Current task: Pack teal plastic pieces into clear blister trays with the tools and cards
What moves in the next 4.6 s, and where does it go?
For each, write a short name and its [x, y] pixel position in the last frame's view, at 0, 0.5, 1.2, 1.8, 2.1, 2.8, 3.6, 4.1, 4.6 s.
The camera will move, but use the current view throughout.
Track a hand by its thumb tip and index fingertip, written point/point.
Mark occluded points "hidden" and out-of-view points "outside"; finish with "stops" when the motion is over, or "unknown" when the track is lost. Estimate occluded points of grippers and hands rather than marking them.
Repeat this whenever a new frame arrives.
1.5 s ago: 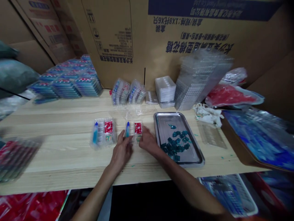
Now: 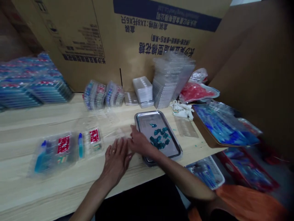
clear plastic blister insert: [120, 135] [122, 144] stops
small teal plastic piece: hidden hidden hidden [164, 130] [159, 132] [128, 132] [120, 133] [123, 133] [123, 133]
left hand: [128, 154]/[126, 142] [150, 144]/[152, 139] [157, 136]/[159, 135] [157, 132]/[156, 130] [153, 133]/[152, 131] [127, 134]/[128, 131] [121, 135]/[122, 128] [150, 136]/[146, 129] [146, 139]/[147, 135]
right hand: [131, 138]/[131, 126] [159, 138]/[154, 131] [168, 134]/[162, 130] [156, 133]/[157, 134] [155, 135]/[154, 133] [151, 138]/[149, 138] [152, 139]/[149, 136] [151, 136]/[145, 133] [150, 138]/[147, 136]

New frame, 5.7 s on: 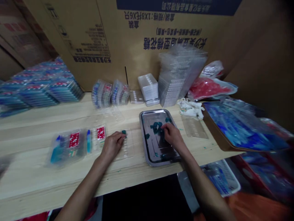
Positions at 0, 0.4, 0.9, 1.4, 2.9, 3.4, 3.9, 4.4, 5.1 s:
small teal plastic piece: hidden hidden [148, 135] [128, 138] hidden [128, 138] stops
small teal plastic piece: hidden hidden hidden hidden [152, 132] [148, 136] [143, 142] [128, 142] [129, 142]
left hand: [125, 137]/[127, 137] [137, 132]/[139, 130] [145, 134]/[143, 130] [128, 140]/[130, 138] [154, 133]/[151, 129] [147, 139]/[150, 133] [140, 144]/[140, 139] [126, 144]/[129, 142] [146, 137]/[149, 137]
right hand: [166, 129]/[161, 128] [159, 125]/[157, 122] [155, 135]/[149, 132] [164, 133]/[159, 131] [156, 132]/[154, 131] [151, 137]/[151, 138] [145, 142]/[144, 142] [153, 143]/[149, 143] [178, 135]/[173, 133]

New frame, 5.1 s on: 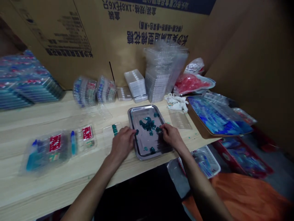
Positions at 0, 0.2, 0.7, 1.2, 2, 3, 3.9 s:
blister tray with blue tool and red card: [84, 139] [84, 139] [84, 139] [84, 139] [84, 139] [77, 142] [75, 159]
clear plastic blister insert: [112, 138] [112, 138] [112, 138] [112, 138] [112, 138] [110, 143] [113, 166]
small teal plastic piece: [114, 126] [114, 126] [114, 126] [114, 126] [114, 126] [110, 131] [116, 150]
small teal plastic piece: [115, 131] [115, 131] [115, 131] [115, 131] [115, 131] hidden [117, 156]
small teal plastic piece: [116, 135] [116, 135] [116, 135] [116, 135] [116, 135] hidden [118, 162]
small teal plastic piece: [117, 141] [117, 141] [117, 141] [117, 141] [117, 141] [113, 145] [116, 170]
small teal plastic piece: hidden hidden [148, 121] [133, 129] [119, 147] [114, 151] hidden
left hand: [133, 134]/[136, 133] [149, 128]/[152, 126] [149, 121]/[151, 118] [131, 127]/[132, 125] [117, 149]/[121, 149] [87, 157]/[90, 146] [87, 196]/[92, 184]
right hand: [164, 129]/[160, 127] [161, 131]/[159, 127] [160, 126]/[157, 119] [145, 134]/[140, 124] [129, 154]/[123, 155] [113, 140]/[108, 139] [133, 182]/[118, 172]

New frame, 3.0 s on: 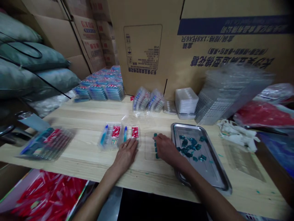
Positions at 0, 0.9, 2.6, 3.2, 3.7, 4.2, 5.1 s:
blister tray with blue tool and red card: [132, 134] [132, 148] [135, 145] [105, 130] [81, 142] [86, 140] [86, 140]
clear plastic blister insert: [154, 147] [157, 169] [134, 145] [104, 130] [80, 142] [84, 141] [84, 141]
clear plastic blister insert: hidden [142, 123] [142, 123] [142, 123] [142, 123] [142, 120] [163, 147]
small teal plastic piece: [155, 135] [161, 155] [133, 135] [102, 120] [83, 135] stops
small teal plastic piece: hidden [161, 162] [132, 139] [101, 125] [80, 139] stops
small teal plastic piece: hidden [161, 168] [131, 144] [99, 130] [76, 142] stops
small teal plastic piece: [156, 150] [161, 175] [131, 149] hidden hidden [74, 147] [74, 147]
small teal plastic piece: [157, 156] hidden hidden hidden hidden [70, 152] [70, 152]
left hand: [134, 150]/[137, 142] [135, 184]/[141, 176] [131, 151]/[131, 145] [113, 143]/[103, 136] [85, 148]/[80, 144] [117, 133]/[108, 126] [150, 142]/[150, 135]
right hand: [159, 145]/[153, 142] [169, 198]/[157, 178] [145, 144]/[142, 143] [160, 145]/[157, 140] [160, 145]/[155, 143] [148, 127]/[146, 119] [188, 150]/[183, 150]

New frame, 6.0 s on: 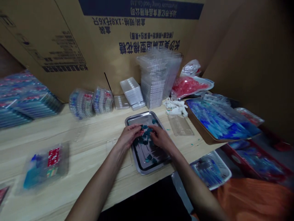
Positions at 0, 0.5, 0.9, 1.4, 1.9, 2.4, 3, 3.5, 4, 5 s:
small teal plastic piece: [143, 128] [143, 132] [143, 133] [141, 135] [142, 137] [136, 137] [112, 144] hidden hidden [113, 143]
small teal plastic piece: hidden hidden hidden hidden hidden hidden hidden [132, 137] [127, 139] [128, 143]
left hand: [141, 127]/[142, 125] [143, 134]/[145, 129] [143, 134]/[142, 130] [139, 137]/[144, 131] [140, 139]/[145, 134] [135, 138]/[138, 135] [111, 143]/[117, 142] [128, 135]/[130, 134] [128, 140]/[128, 134] [126, 145]/[130, 139]
right hand: [151, 132]/[147, 128] [145, 132]/[145, 134] [144, 134]/[146, 135] [142, 136]/[144, 137] [145, 138]/[145, 140] [140, 136]/[139, 138] [149, 127]/[148, 124] [134, 138]/[133, 135] [132, 139]/[130, 138] [131, 144]/[130, 146]

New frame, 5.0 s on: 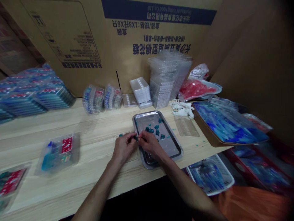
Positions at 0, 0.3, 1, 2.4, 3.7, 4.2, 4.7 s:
small teal plastic piece: [136, 138] [135, 141] [116, 139] hidden [125, 140] stops
small teal plastic piece: hidden hidden hidden [143, 134] [149, 135] [127, 138] [126, 145]
left hand: [135, 139]/[139, 134] [134, 141]/[137, 137] [115, 140]/[116, 137] [143, 135]/[142, 137] [149, 138]/[150, 131] [128, 138]/[126, 135] [126, 147]/[130, 147]
right hand: [140, 139]/[139, 140] [139, 141]/[137, 141] [156, 128]/[158, 124] [144, 134]/[144, 135] [153, 135]/[151, 135] [155, 126]/[151, 120] [154, 125]/[151, 123]

